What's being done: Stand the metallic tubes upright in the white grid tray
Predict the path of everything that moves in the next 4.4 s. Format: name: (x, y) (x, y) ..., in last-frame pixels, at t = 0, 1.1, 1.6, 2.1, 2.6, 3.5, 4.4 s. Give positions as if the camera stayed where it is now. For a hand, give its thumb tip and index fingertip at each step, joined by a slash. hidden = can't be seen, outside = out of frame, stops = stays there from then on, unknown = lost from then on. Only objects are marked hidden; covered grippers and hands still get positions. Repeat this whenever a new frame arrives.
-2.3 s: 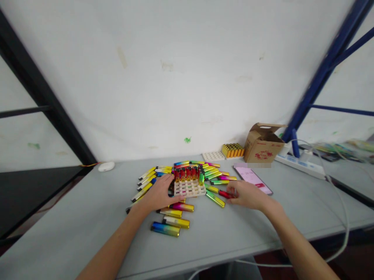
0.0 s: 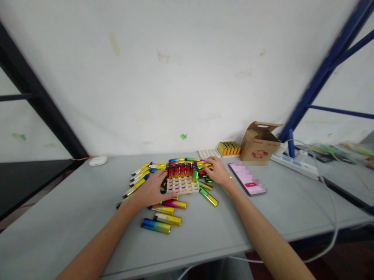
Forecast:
green and gold metallic lighter: (209, 197) (205, 192) (211, 177) (211, 172) (211, 167) (213, 165) (216, 166)
right hand: (203, 167)/(203, 166) (208, 196)/(208, 194) (207, 174)/(210, 176) unknown

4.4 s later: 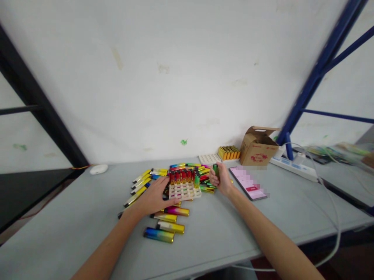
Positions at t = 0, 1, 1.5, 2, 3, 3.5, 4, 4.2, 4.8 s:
green and gold metallic lighter: (216, 170) (216, 172) (216, 170) (215, 172) (214, 164) (196, 173) (194, 179) (194, 179) (195, 176)
right hand: (214, 161)/(216, 173) (214, 163)/(216, 173) (213, 165)/(215, 171) (215, 164)/(213, 173) (211, 165)/(209, 165) (194, 177)/(194, 173) (187, 185)/(189, 178) (188, 184)/(189, 177) (190, 182)/(189, 174)

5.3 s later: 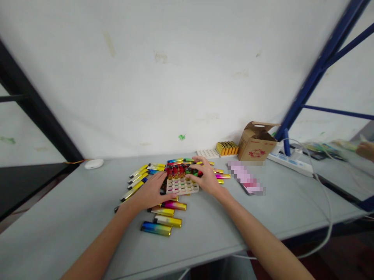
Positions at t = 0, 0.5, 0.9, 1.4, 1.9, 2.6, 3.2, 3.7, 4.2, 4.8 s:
green and gold metallic lighter: hidden hidden hidden (207, 180) (206, 178) (207, 173) (212, 162) (215, 164) (216, 163) (212, 163)
right hand: (186, 176)/(187, 169) (186, 175)/(186, 169) (187, 174)/(187, 169) (208, 157)/(203, 159) (203, 185)/(201, 182) (209, 176)/(206, 172) (213, 154)/(207, 159) (215, 155)/(217, 167) (215, 158)/(216, 166) (215, 154)/(211, 162)

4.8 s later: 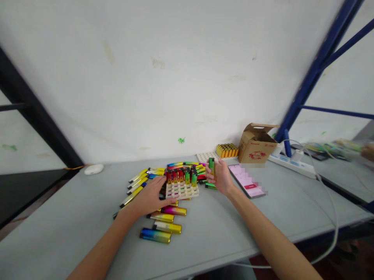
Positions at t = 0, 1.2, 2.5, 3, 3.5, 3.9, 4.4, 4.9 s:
green and gold metallic lighter: (212, 166) (186, 173) (181, 179) stops
green and gold metallic lighter: (212, 187) hidden (215, 187) (213, 190) (212, 168) stops
right hand: (215, 158)/(211, 166) (180, 179)/(178, 172) (212, 186)/(210, 186) (207, 190)/(210, 189) (213, 161)/(209, 167) (213, 156)/(210, 167) (210, 159)/(212, 172) (212, 161)/(214, 171)

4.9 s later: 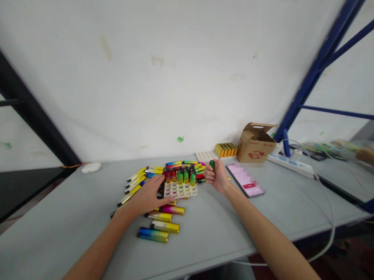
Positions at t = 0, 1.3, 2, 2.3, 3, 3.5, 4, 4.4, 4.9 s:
red and gold metallic lighter: (201, 177) (201, 177) hidden hidden hidden (206, 174) (213, 174) stops
green and gold metallic lighter: (213, 166) (207, 168) (180, 172) (177, 176) (172, 179) stops
right hand: (211, 160)/(213, 170) (207, 159)/(205, 170) (180, 173)/(178, 169) (174, 180)/(172, 175) (194, 164)/(192, 155) (203, 177)/(200, 174) (212, 176)/(207, 170) (198, 174)/(195, 169) (199, 170)/(198, 168)

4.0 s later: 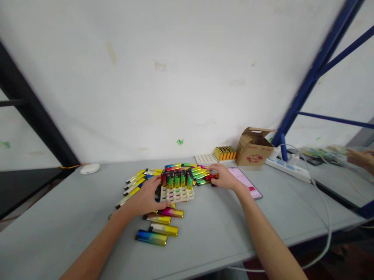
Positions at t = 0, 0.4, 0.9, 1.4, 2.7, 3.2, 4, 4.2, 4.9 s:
green and gold metallic lighter: (200, 176) (200, 175) (201, 173) (209, 166) (213, 169) (219, 164) (210, 169) (211, 169) (208, 170)
right hand: (211, 179)/(207, 173) (198, 177)/(194, 172) (199, 173)/(197, 170) (208, 161)/(208, 162) (212, 160)/(212, 172) (219, 156)/(219, 169) (210, 162)/(211, 173) (209, 162)/(210, 173) (206, 165)/(207, 173)

